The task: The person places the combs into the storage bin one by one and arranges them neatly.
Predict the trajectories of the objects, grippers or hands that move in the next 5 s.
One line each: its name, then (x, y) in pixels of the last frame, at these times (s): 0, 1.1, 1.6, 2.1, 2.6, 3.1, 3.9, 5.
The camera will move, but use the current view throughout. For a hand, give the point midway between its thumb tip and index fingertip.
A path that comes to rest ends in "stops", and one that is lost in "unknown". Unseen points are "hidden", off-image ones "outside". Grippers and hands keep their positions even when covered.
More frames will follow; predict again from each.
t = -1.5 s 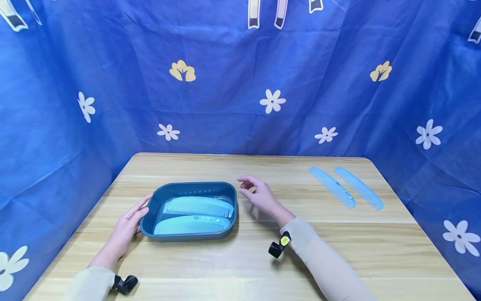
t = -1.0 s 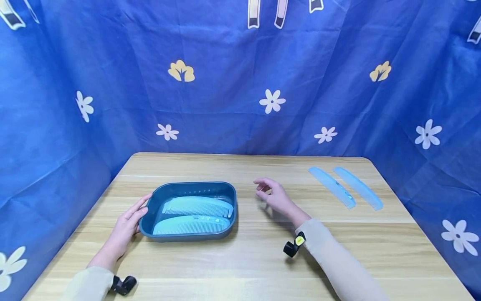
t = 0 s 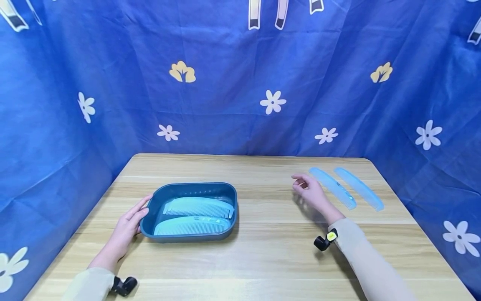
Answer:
translucent light blue comb: (334, 186) (334, 186) (334, 186) (334, 186) (332, 186) (332, 187) (329, 189) (320, 188)
right hand: (281, 182) (312, 176) (321, 174) (320, 179) (319, 182) (318, 182) (316, 179) (308, 178)

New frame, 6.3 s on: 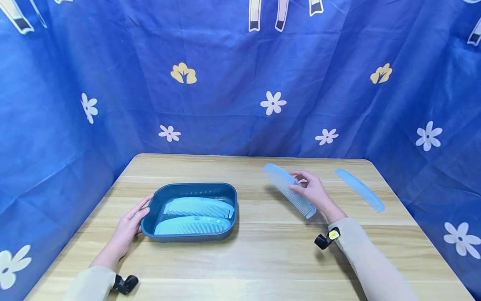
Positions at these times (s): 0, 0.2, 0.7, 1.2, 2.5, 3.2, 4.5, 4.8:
translucent light blue comb: (290, 189) (285, 189) (270, 193) (258, 194) (218, 190) (198, 188) (199, 206) (199, 206)
right hand: (278, 180) (273, 180) (257, 185) (246, 184) (205, 182) (186, 185) (189, 196) (193, 194)

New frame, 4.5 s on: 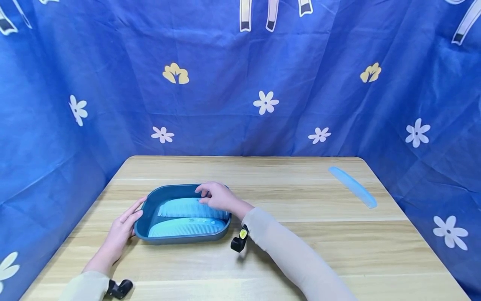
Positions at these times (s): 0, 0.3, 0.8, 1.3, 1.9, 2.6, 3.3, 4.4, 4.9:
right hand: (183, 198) (187, 196) (191, 189) (198, 186) (210, 184) (225, 187) (240, 188) (272, 186) (286, 185)

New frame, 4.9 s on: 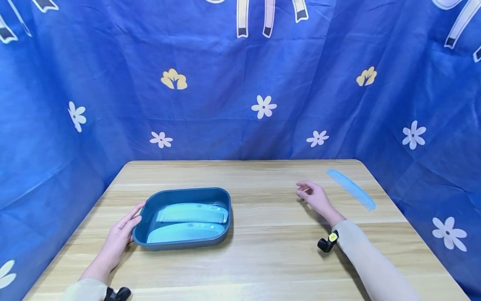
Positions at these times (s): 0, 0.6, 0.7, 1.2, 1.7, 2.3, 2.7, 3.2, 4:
right hand: (285, 188) (302, 186) (304, 186) (319, 185) (330, 184) (342, 183) (341, 185) stops

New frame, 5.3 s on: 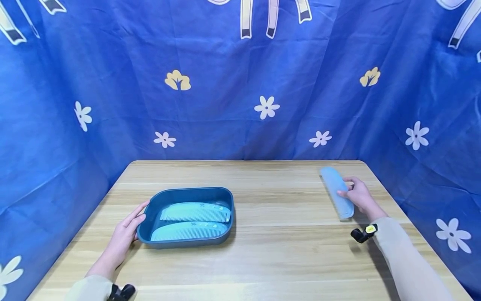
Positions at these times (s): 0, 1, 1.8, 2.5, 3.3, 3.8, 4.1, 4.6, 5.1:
translucent light blue comb: (338, 192) (323, 190) (309, 190) (296, 192) (271, 196) (252, 194) (238, 195) (215, 191) (202, 194)
right hand: (329, 186) (314, 184) (299, 184) (284, 185) (260, 188) (241, 187) (227, 188) (205, 184) (190, 190)

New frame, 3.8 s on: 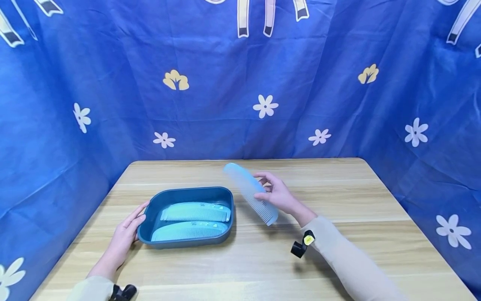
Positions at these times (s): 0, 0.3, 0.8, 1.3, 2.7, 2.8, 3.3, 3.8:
translucent light blue comb: (252, 193) (237, 195) (215, 190) (201, 194) (189, 226) stops
right hand: (241, 187) (226, 188) (205, 184) (189, 189) (176, 220) (177, 220) (179, 217) (187, 202)

